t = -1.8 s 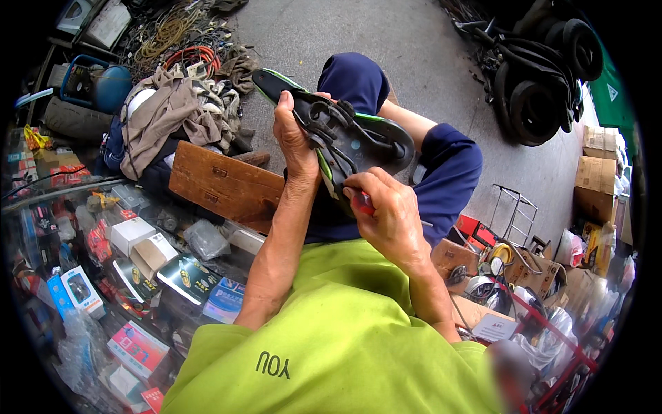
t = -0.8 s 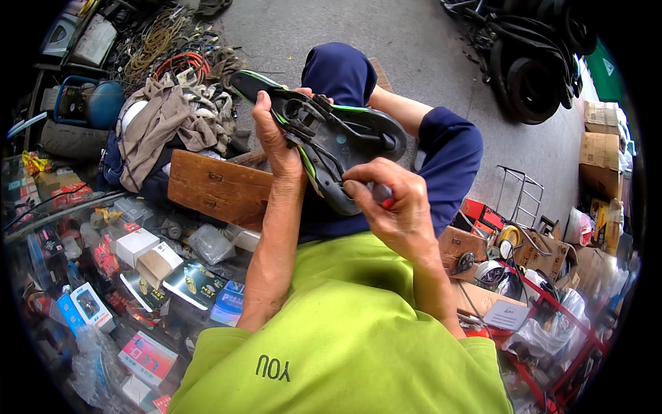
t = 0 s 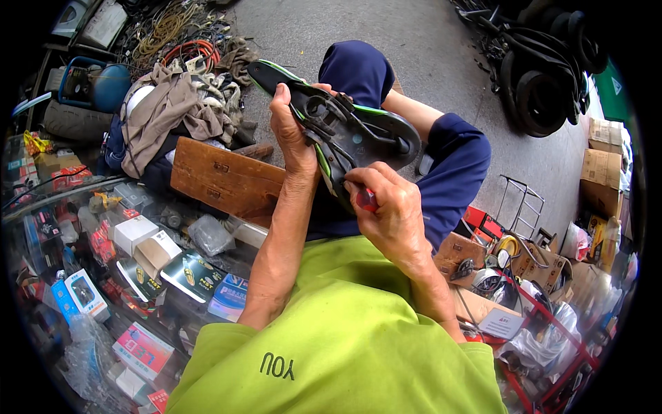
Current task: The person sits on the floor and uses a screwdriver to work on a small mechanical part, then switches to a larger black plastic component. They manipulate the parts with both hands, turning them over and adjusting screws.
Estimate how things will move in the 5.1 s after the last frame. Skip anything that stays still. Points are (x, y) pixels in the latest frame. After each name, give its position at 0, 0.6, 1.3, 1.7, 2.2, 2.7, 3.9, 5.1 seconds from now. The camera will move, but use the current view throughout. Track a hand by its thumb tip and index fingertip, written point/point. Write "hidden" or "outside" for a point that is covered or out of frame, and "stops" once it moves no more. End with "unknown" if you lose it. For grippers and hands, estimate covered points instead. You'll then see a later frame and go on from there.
black bicycle saddle with green trim: (346, 132) (347, 132) (347, 131) (345, 131) (346, 131) (346, 133) (342, 138) (372, 101)
red-handled screwdriver: (364, 198) (370, 200) (368, 203) (354, 200) (366, 188) (396, 199) (460, 211) (549, 246)
left hand: (276, 88)/(308, 84) (277, 87)/(308, 83) (277, 87)/(309, 83) (276, 88)/(308, 82) (274, 88)/(308, 82) (272, 88)/(307, 82) (270, 91)/(306, 80) (274, 29)/(322, 24)
right hand: (357, 196)/(353, 180) (356, 193)/(355, 180) (357, 193)/(353, 181) (352, 194)/(350, 184) (345, 185)/(348, 179) (366, 191)/(383, 178) (573, 217)/(516, 235) unknown

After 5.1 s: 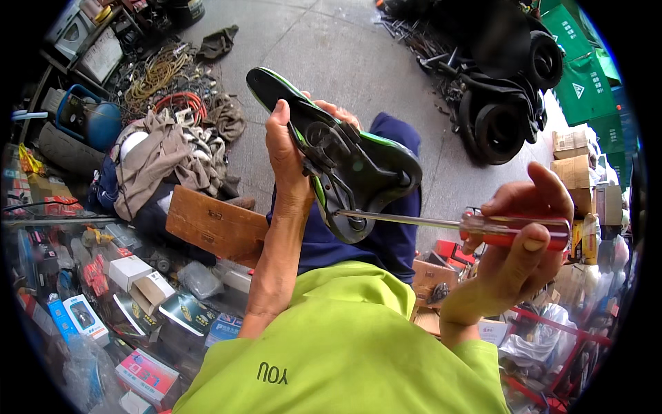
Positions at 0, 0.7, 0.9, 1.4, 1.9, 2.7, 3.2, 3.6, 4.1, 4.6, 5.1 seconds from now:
black bicycle saddle with green trim: (345, 157) (429, 191) (444, 205) (409, 186) (402, 182) (408, 188) (405, 188) (405, 184) (409, 182) stops
red-handled screwdriver: (465, 226) (523, 292) (507, 246) (463, 237) (458, 253) (488, 277) (476, 261) (484, 259) (492, 265) (478, 258) (481, 281)
left hand: (277, 103)/(309, 98) (347, 71)/(415, 91) (381, 84)/(442, 115) (395, 205)/(361, 132) (389, 209)/(364, 151) (378, 221)/(390, 178) (380, 222)/(381, 184) (381, 225)/(381, 199) (384, 220)/(382, 193) (380, 214)/(379, 200) (381, 211)/(381, 202)
right hand: (546, 228)/(531, 161) (581, 283)/(571, 266) (518, 233)/(500, 216) (468, 203)/(450, 202) (484, 210)/(469, 208) (551, 300)/(528, 279) (544, 276)/(515, 262) (545, 271)/(522, 264) (544, 284)/(523, 282) (530, 277)/(510, 275) (540, 309)/(521, 294)

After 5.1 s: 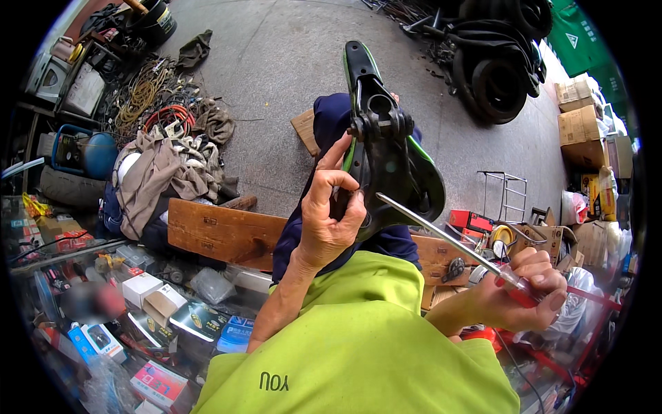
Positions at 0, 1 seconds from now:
right hand: (559, 294)/(536, 276) (539, 305)/(563, 237)

